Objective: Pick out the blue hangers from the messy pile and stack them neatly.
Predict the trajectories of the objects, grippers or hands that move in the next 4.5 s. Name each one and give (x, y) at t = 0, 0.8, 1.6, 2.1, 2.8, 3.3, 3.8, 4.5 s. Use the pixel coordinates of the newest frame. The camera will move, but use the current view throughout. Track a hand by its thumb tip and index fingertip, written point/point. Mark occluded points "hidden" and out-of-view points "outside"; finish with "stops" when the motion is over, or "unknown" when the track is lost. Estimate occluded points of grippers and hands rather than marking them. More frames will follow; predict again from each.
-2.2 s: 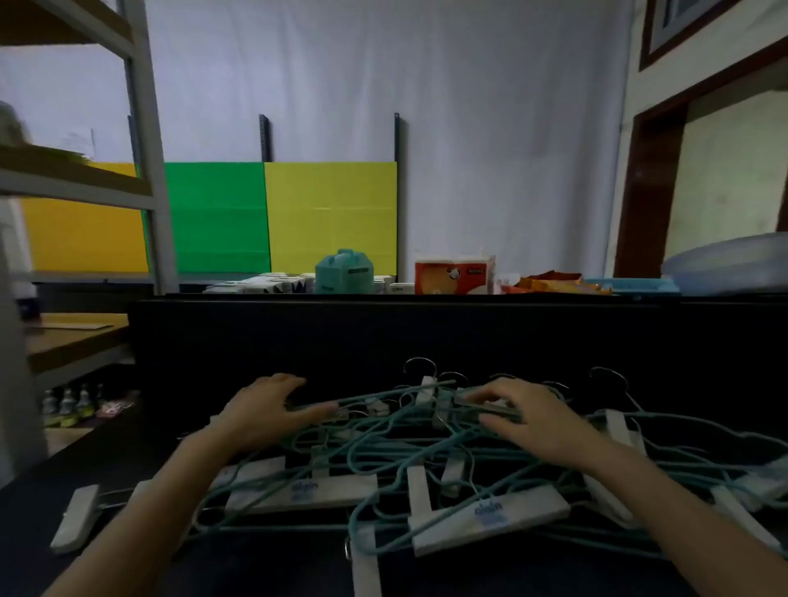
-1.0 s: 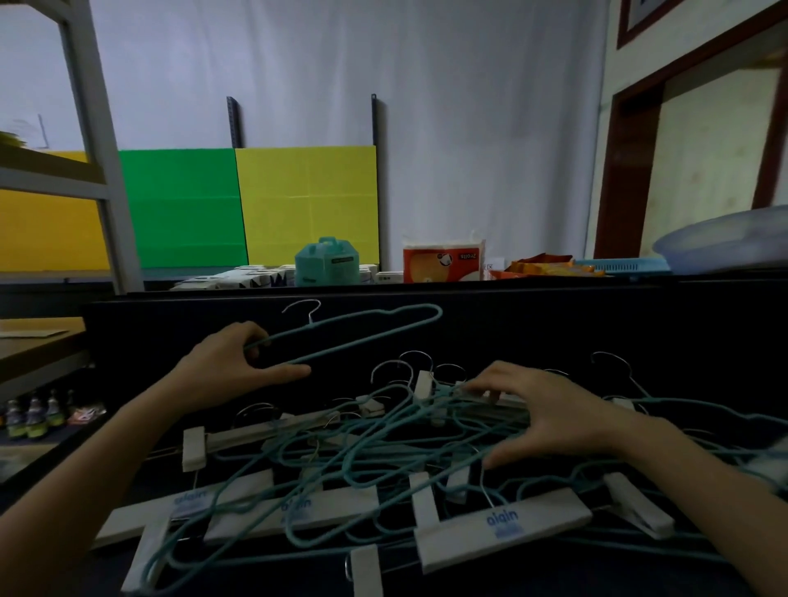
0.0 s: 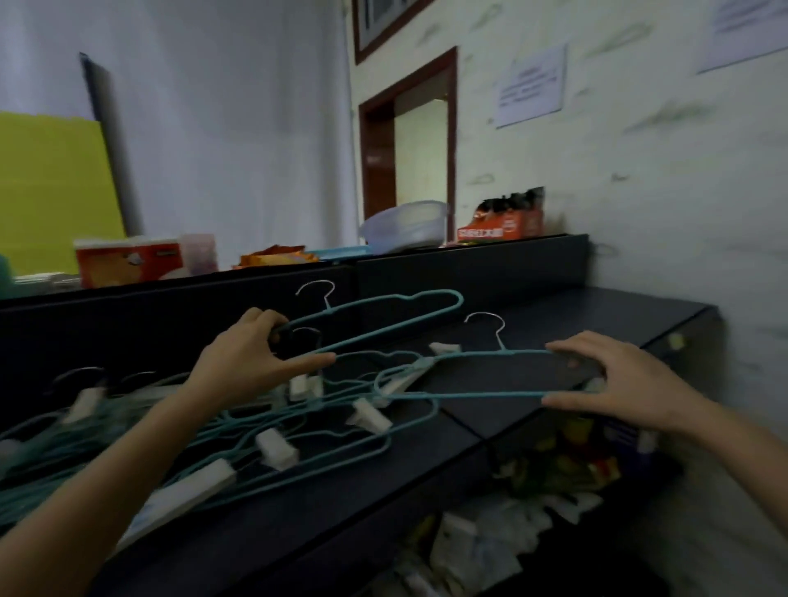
blue plastic hanger: (363, 322) (544, 352) (555, 341) (544, 349) stops
blue plastic hanger: (486, 374) (674, 342) (546, 321) (528, 350) (544, 346) stops
blue plastic hanger: (330, 373) (330, 373) (330, 373) (330, 373) (330, 373) (330, 373) (328, 372) (348, 344)
blue plastic hanger: hidden hidden hidden hidden hidden hidden (203, 423) (155, 427)
left hand: (332, 355)/(293, 321) (549, 367)/(494, 351) (532, 368)/(486, 348) (486, 373)/(466, 371) (412, 403)/(398, 401) (241, 435)/(225, 427) (176, 439)/(152, 420) (128, 459)/(47, 434)
right hand: (543, 399)/(534, 343) (734, 366)/(709, 330) (576, 326)/(543, 311) (547, 355)/(513, 335) (480, 353)/(457, 339) (365, 391)/(341, 344) (376, 374)/(346, 341) (392, 357)/(371, 318)

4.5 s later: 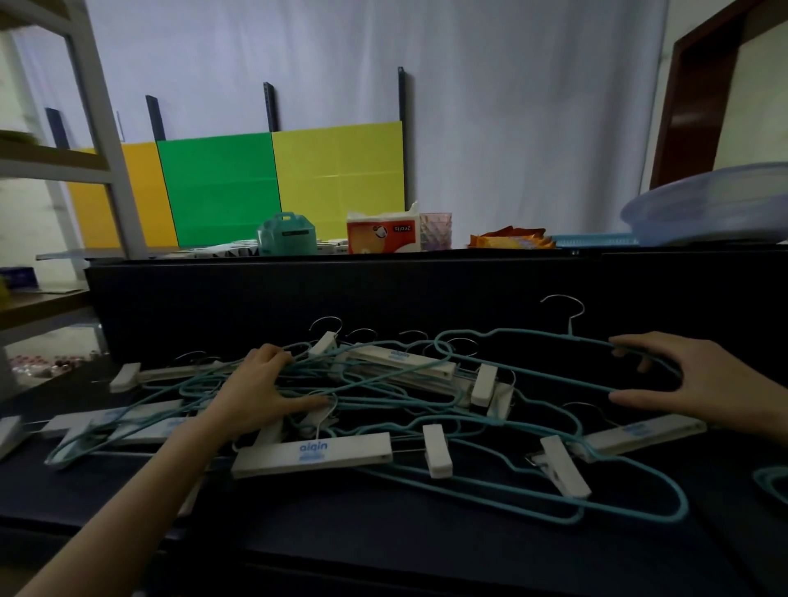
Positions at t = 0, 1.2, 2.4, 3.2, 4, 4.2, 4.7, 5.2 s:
blue plastic hanger: (557, 361) outside outside outside stops
blue plastic hanger: (355, 379) outside outside hidden hidden hidden hidden hidden
white clip hanger with blue logo: (400, 361) (400, 361) (400, 361) (400, 361) (400, 361) (397, 357) (426, 310) (480, 325)
white clip hanger with blue logo: (313, 454) (313, 454) (313, 454) (313, 454) (313, 454) (313, 454) (317, 453) (326, 433)
left hand: (326, 399)/(297, 357) outside/(716, 357) (777, 493)/(748, 472) (442, 453)/(436, 453) (242, 389)/(244, 383) (249, 392)/(250, 385) (293, 477)/(312, 432) (306, 449)/(319, 412)
right hand: (617, 401)/(600, 336) outside outside (734, 436)/(694, 407) (400, 368)/(414, 360) (403, 363)/(413, 352) (429, 316)/(438, 298) (486, 337)/(492, 316)

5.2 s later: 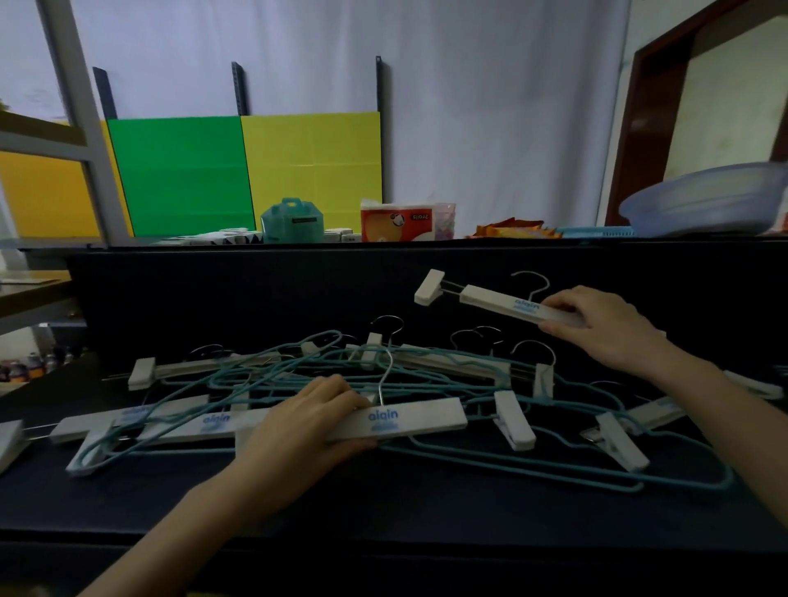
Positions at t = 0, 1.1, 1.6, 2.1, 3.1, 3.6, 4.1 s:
white clip hanger with blue logo: (527, 309) outside outside outside outside outside outside
white clip hanger with blue logo: (384, 420) outside outside outside outside outside outside
left hand: (380, 434)/(381, 398) outside outside outside outside outside outside
right hand: (535, 320)/(535, 300) outside outside outside outside outside outside

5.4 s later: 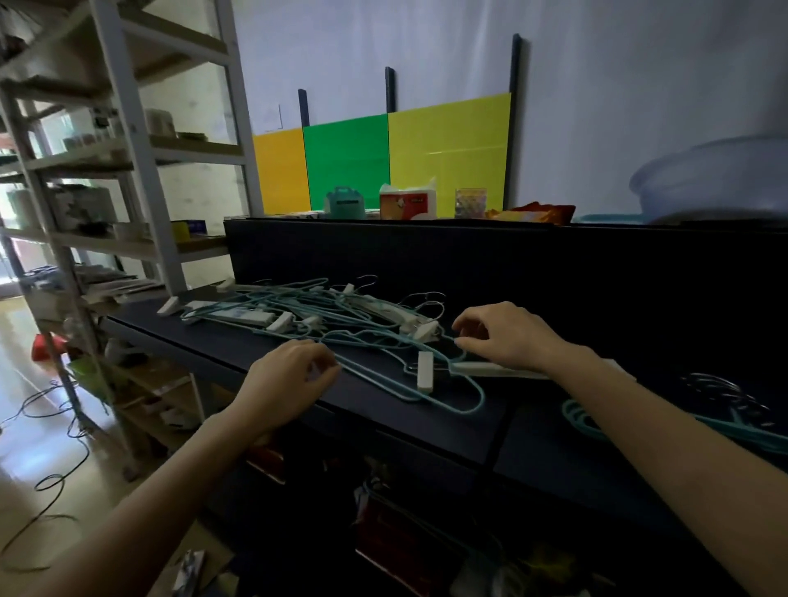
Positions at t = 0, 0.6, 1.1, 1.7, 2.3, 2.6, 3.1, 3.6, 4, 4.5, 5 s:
blue plastic hanger: (400, 373) (400, 373) (380, 351) (393, 319) (425, 307) (418, 309) (411, 318) (401, 317) (401, 317) (409, 313) (435, 316)
blue plastic hanger: hidden hidden hidden (345, 310) (345, 310) (345, 309) (342, 307) (349, 309) (346, 306) (351, 299) (379, 292)
left hand: (343, 362)/(341, 363) (345, 319)/(345, 319) (349, 312)/(355, 311) (326, 300)/(334, 293) (330, 323)/(342, 290) (326, 321)/(340, 291) (324, 311)/(348, 292) (335, 314)/(349, 290) (337, 310)/(347, 291) (341, 307)/(354, 285) (368, 303)/(385, 277)
right hand: (450, 337)/(449, 327) (408, 320)/(418, 315) (372, 375)/(408, 329) (381, 334)/(428, 297) (408, 327)/(461, 300) (399, 330)/(456, 303) (391, 337)/(450, 313) (381, 336)/(441, 314) (384, 335)/(440, 312) (394, 335)/(449, 313) (418, 344)/(479, 318)

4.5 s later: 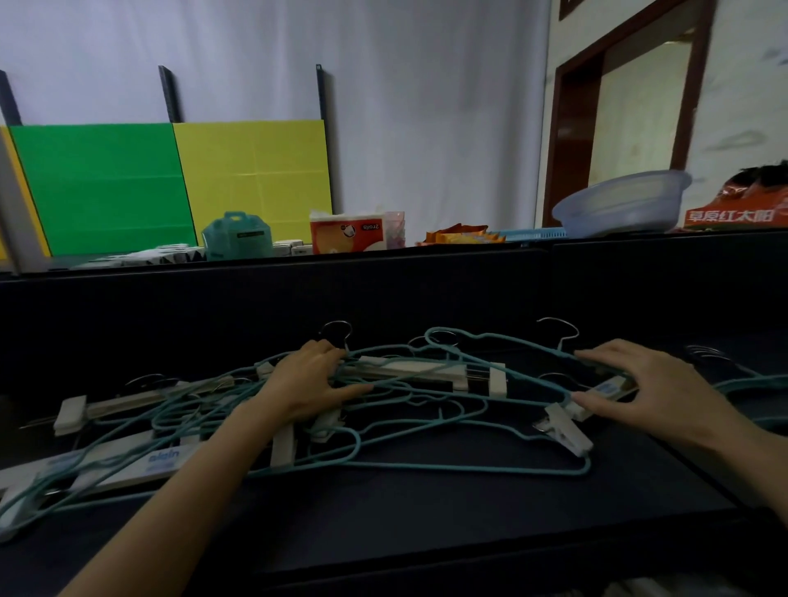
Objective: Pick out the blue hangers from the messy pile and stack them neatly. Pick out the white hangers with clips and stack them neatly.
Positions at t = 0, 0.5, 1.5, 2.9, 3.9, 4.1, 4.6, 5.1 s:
blue plastic hanger: (534, 364) (598, 360) outside (779, 393) stops
blue plastic hanger: (372, 367) (446, 348) outside outside hidden hidden hidden hidden
blue plastic hanger: hidden (458, 381) (458, 381) (458, 381) (458, 381) (424, 379) (485, 334) (551, 350)
left hand: (370, 382)/(350, 346) (450, 366)/(423, 326) outside/(757, 361) (622, 410)/(590, 387) (344, 409)/(333, 397) (343, 407)/(337, 392) (384, 382)/(382, 360) (409, 373)/(407, 360)
right hand: (576, 399)/(566, 350) (648, 400)/(635, 348) outside (781, 372)/(739, 346) (464, 401)/(466, 351) (458, 400)/(463, 350) (523, 359)/(526, 307) (602, 383)/(597, 327)

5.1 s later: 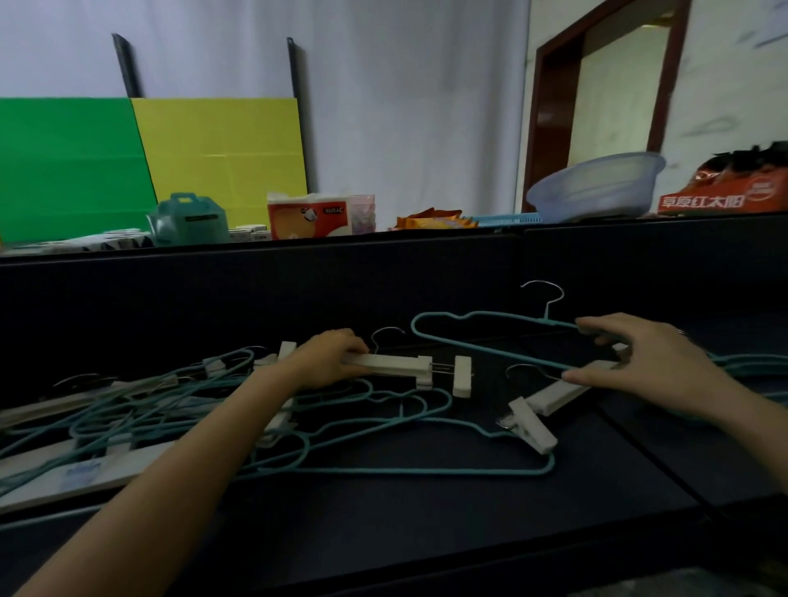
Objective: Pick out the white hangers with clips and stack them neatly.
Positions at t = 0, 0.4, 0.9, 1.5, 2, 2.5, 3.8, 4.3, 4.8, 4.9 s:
blue plastic hanger: (517, 342) (554, 325) (697, 328) (740, 369) (746, 373) (746, 373) (746, 373) (746, 373) (746, 373) hidden
white clip hanger: (376, 364) (382, 335) (479, 298) (645, 301) (781, 302) outside outside hidden hidden hidden
left hand: (370, 367)/(370, 353) (379, 343)/(377, 329) (472, 302)/(463, 290) (613, 308)/(598, 294) (726, 309)/(706, 293) outside outside (737, 594)/(670, 590) (410, 566)/(367, 550) (341, 522)/(309, 510)
right hand: (566, 378)/(565, 317) (609, 366)/(603, 307) outside/(752, 312) outside/(747, 336) outside outside outside (773, 447)/(719, 420) (520, 419)/(490, 396) (464, 396)/(443, 378)

